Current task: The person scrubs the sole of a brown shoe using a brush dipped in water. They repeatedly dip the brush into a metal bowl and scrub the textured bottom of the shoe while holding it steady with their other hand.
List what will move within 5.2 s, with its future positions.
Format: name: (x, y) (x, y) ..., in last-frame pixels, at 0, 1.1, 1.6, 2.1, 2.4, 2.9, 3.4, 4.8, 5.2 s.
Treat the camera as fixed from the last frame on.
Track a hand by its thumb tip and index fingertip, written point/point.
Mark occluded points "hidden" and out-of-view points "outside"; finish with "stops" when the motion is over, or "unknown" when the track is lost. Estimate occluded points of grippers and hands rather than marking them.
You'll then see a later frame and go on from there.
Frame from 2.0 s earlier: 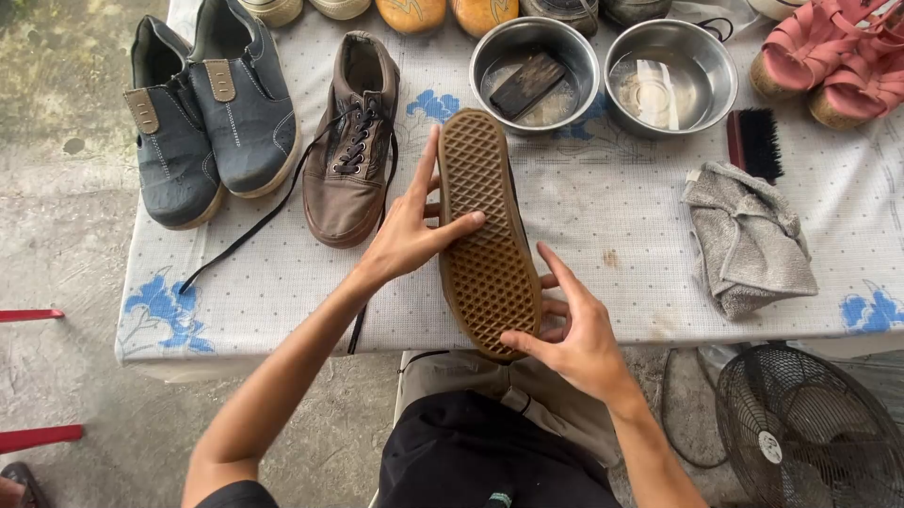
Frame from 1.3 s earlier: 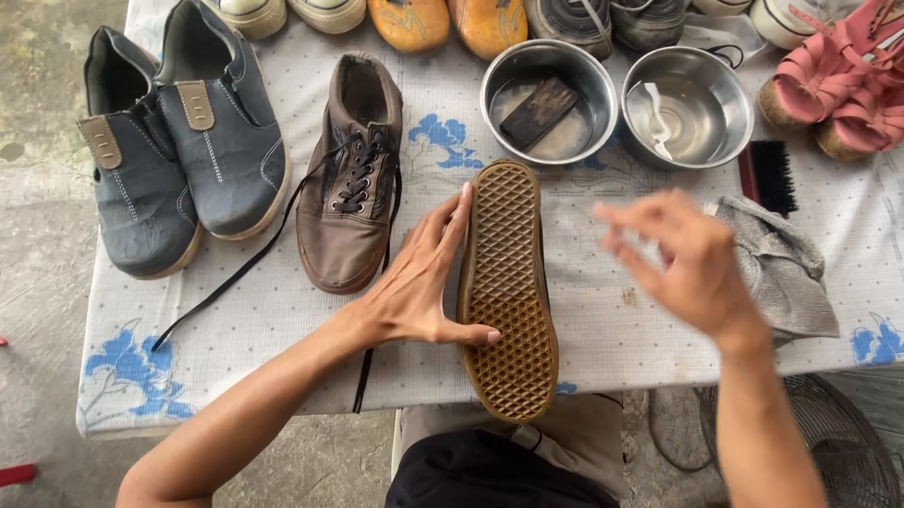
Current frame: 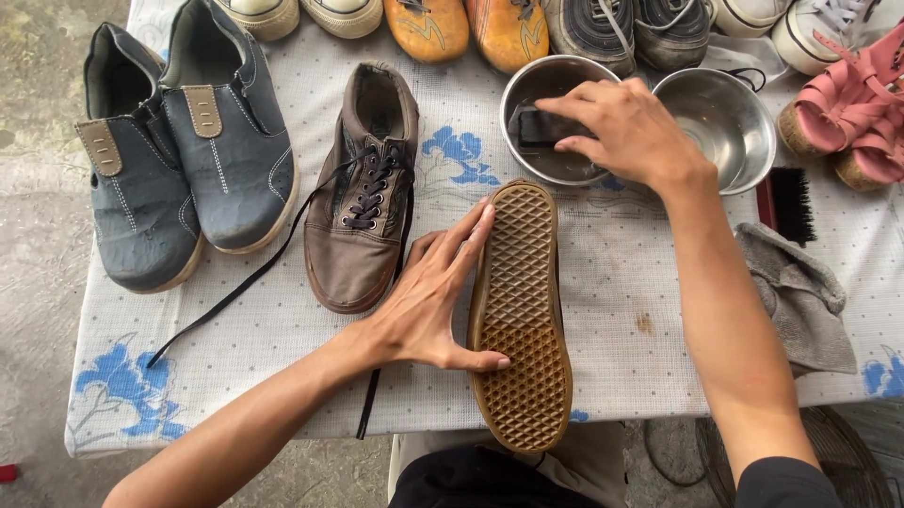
black scrub brush with white bristles: (548, 128) (632, 42) (623, 46) (598, 68) (604, 47) (565, 68) (558, 83) (559, 64) (560, 64)
right hand: (561, 151)/(536, 100) (624, 60)/outside (614, 66)/(651, 6) (592, 105)/(579, 30) (602, 68)/outside (574, 89)/(564, 31) (568, 100)/(548, 47) (572, 79)/(552, 34) (574, 77)/(552, 33)

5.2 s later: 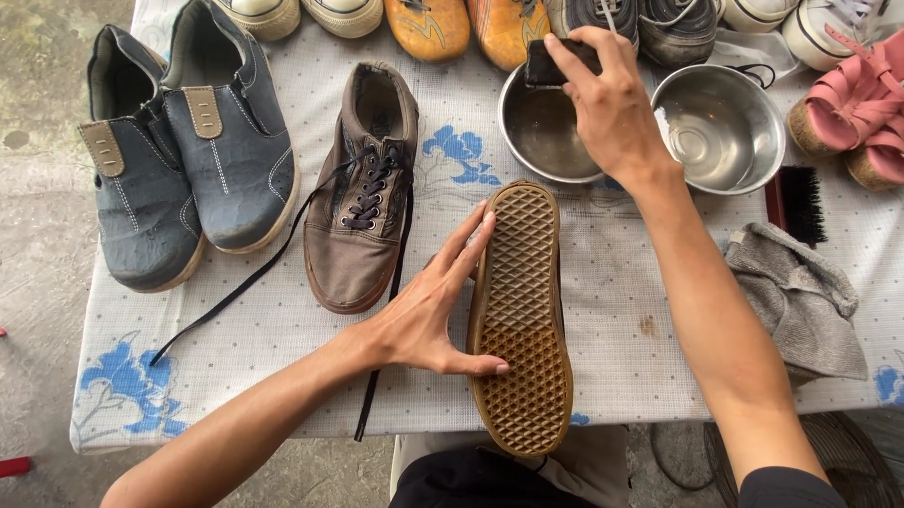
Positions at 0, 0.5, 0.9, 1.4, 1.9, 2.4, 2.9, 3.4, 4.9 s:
black scrub brush with white bristles: (562, 63) (562, 58) (571, 41) (556, 65) (558, 74) (560, 60) (559, 48) (555, 60) hidden

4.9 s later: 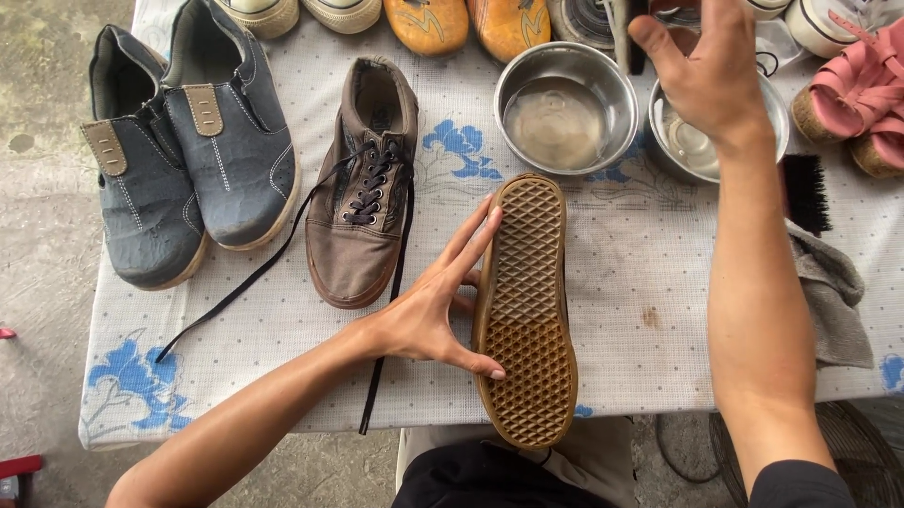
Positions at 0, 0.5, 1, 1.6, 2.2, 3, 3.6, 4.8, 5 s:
black scrub brush with white bristles: hidden (587, 60) (663, 37) (761, 103) (717, 124) (712, 122) (735, 108) (752, 87) (746, 93)

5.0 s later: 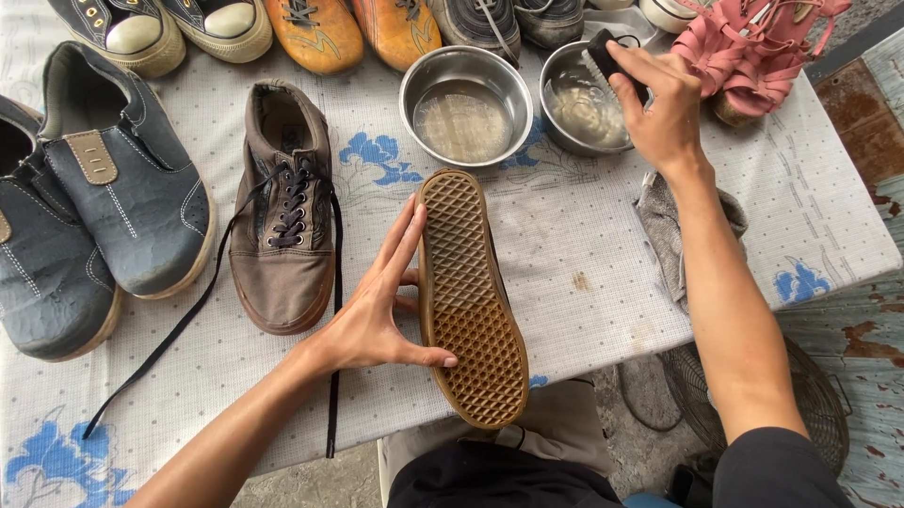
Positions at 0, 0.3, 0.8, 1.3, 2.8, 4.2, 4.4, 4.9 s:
black scrub brush with white bristles: (616, 71) (620, 60) (617, 69) (627, 53) (612, 66) stops
right hand: (611, 76)/(614, 45) (623, 61)/(645, 11) (612, 71)/(631, 30) (619, 75)/(663, 19) (608, 80)/(613, 45) (606, 80)/(620, 44) (604, 79)/(622, 41) (607, 78)/(636, 33)

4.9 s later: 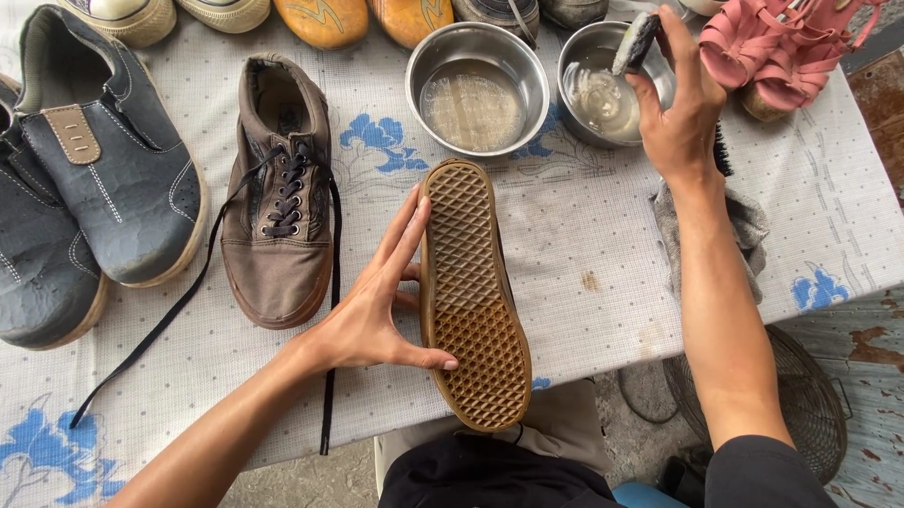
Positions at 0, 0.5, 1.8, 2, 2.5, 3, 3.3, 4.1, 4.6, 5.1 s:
black scrub brush with white bristles: (636, 45) (636, 44) (594, 25) (599, 26) (590, 33) (611, 14) (600, 28) (598, 31) (636, 44) (673, 57)
left hand: (456, 366)/(426, 199) (455, 366)/(425, 199) (452, 366)/(425, 200) (451, 367)/(424, 201) (453, 366)/(425, 200) (447, 364)/(422, 196) (447, 364)/(428, 199) (440, 345)/(442, 211) (423, 278)/(440, 221) (445, 384)/(434, 238)
right hand: (631, 64)/(669, 14) (628, 63)/(664, 13) (626, 42)/outside (626, 45)/(597, 1) (618, 53)/(597, 2) (627, 42)/outside (623, 47)/(599, 3) (617, 51)/(600, 5) unknown

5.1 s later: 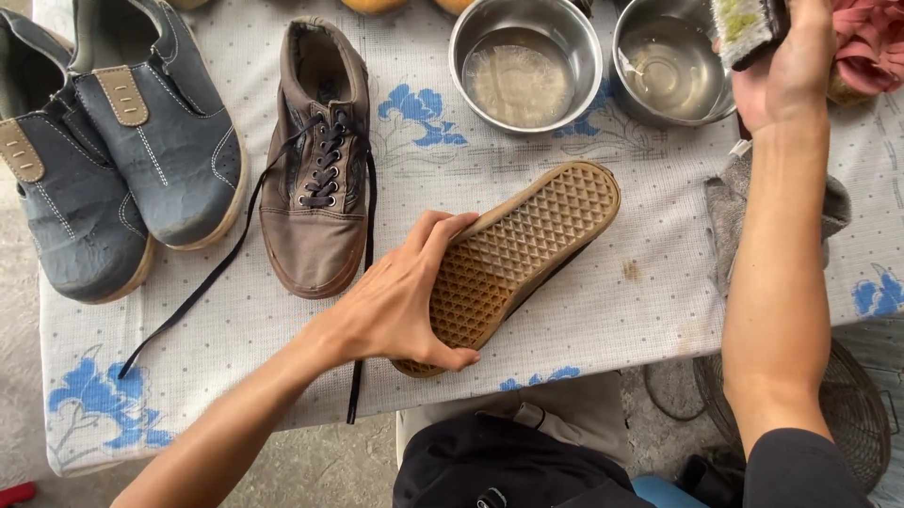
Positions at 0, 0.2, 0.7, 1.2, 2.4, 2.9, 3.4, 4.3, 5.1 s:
brown sneaker with gum waffle sole: (503, 265) (511, 261) (517, 241) (527, 240) (522, 231) (526, 234) stops
black scrub brush with white bristles: (749, 25) (734, 26) (732, 8) (598, 166) (581, 172) (583, 159) (559, 174) (585, 156) (573, 203)
left hand: (475, 364)/(472, 214) (474, 361)/(474, 216) (487, 338)/(475, 219) (488, 349)/(498, 250) (490, 339)/(499, 257) (491, 340)/(501, 263) stops
right hand: outside outside (738, 12)/outside (559, 228)/(604, 119) (533, 222)/(569, 153) (528, 203)/(565, 143) (514, 205)/(559, 144) (530, 194)/(577, 130) (544, 264)/(566, 185)

